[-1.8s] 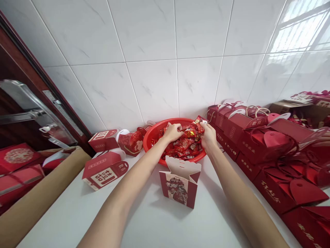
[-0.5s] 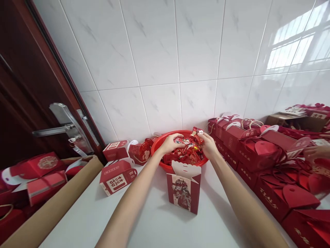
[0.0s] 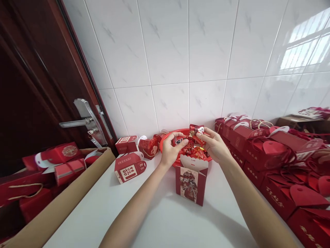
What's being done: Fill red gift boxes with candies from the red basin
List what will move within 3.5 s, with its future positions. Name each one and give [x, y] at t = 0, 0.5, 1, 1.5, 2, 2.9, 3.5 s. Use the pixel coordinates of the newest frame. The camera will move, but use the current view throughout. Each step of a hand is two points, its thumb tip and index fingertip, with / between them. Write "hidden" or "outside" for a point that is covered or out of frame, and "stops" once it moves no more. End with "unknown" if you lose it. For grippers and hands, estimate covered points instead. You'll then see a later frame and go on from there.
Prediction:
handful of red wrapped candies: [196, 133] [201, 139] [196, 149] [195, 152] [194, 155] hidden hidden
red candy packets with black and white print: [179, 141] [195, 156] [191, 165] [191, 165] hidden hidden hidden
left hand: [187, 139]/[183, 136] [187, 163]/[190, 163] [191, 170]/[191, 158] [191, 170]/[193, 157] [193, 170]/[194, 158] [191, 171]/[192, 160] [190, 171]/[191, 168]
right hand: [196, 133]/[194, 131] [201, 145]/[204, 145] [194, 153]/[200, 154] [195, 155]/[196, 159] [192, 158]/[190, 159] [196, 152]/[196, 152] [198, 162]/[198, 166]

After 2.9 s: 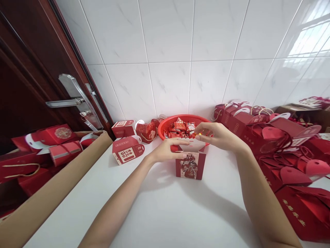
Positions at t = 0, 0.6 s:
left hand: [188, 154]/[190, 144] [187, 154]/[189, 151]
right hand: [195, 135]/[195, 136] [196, 146]/[196, 149]

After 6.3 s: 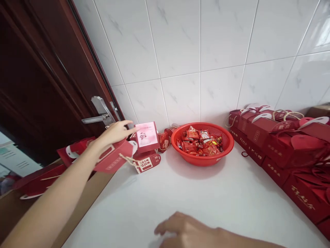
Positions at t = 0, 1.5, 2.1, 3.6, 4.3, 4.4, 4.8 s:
red gift box with rope handles: [114, 158] [205, 183] [199, 187] [189, 182] [201, 190] [200, 187] [196, 185]
left hand: [138, 129]/[132, 124] [197, 182]/[201, 170] [189, 164]/[193, 162] [186, 164]/[191, 162] [190, 180]/[189, 168] [190, 174]/[189, 165] [188, 138]/[189, 139]

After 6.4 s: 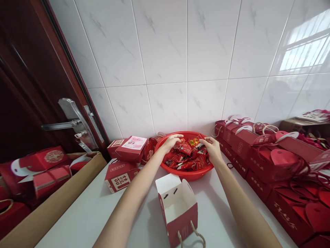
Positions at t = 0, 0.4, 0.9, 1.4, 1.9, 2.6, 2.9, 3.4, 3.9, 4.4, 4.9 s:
handful of red and yellow candy packets: [196, 143] [198, 146] [201, 145] [201, 145] [201, 144] [202, 144] [199, 146] [193, 150] [197, 147] stops
left hand: [181, 142]/[183, 139] [182, 158]/[180, 155] [184, 158]/[187, 153] [188, 162]/[191, 156] [187, 157]/[191, 153] [188, 138]/[188, 132] [188, 138]/[186, 134] [188, 139]/[188, 134] [177, 152]/[176, 150] [178, 159]/[179, 155] [180, 145]/[180, 142]
right hand: [198, 140]/[203, 141] [198, 138]/[201, 139] [202, 135]/[204, 137] [202, 136]/[204, 137] [203, 136]/[206, 137] [203, 139]/[206, 138] [199, 138]/[201, 138] [193, 141]/[193, 140] [195, 140]/[197, 140] stops

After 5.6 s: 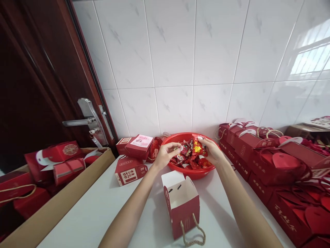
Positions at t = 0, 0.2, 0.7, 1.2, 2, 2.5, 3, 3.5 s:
red gift box with rope handles: [182, 205] [182, 205] [182, 205] [186, 205] [192, 205] [192, 206] [192, 210] [190, 210]
handful of red and yellow candy packets: [198, 147] [194, 150] [198, 154] [190, 174] [191, 182] [190, 210] hidden hidden
red and white wrapped candies: [183, 149] [177, 153] [178, 188] [175, 217] [175, 217] hidden hidden hidden
left hand: [183, 151]/[182, 146] [184, 151]/[183, 145] [182, 172]/[186, 164] unknown
right hand: [196, 139]/[197, 139] [192, 141]/[192, 140] [195, 143]/[195, 144] [185, 172]/[184, 167] [194, 173]/[191, 174] [198, 184]/[195, 183] [200, 195]/[199, 182] [197, 200]/[192, 197]

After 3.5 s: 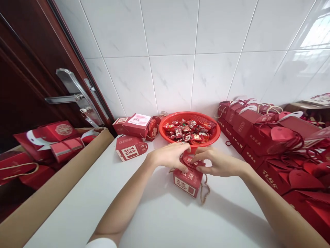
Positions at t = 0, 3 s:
red gift box with rope handles: [189, 177] [303, 162]
left hand: [188, 172]/[187, 158] [190, 141]/[183, 149]
right hand: [196, 168]/[191, 167] [286, 152]/[316, 128]

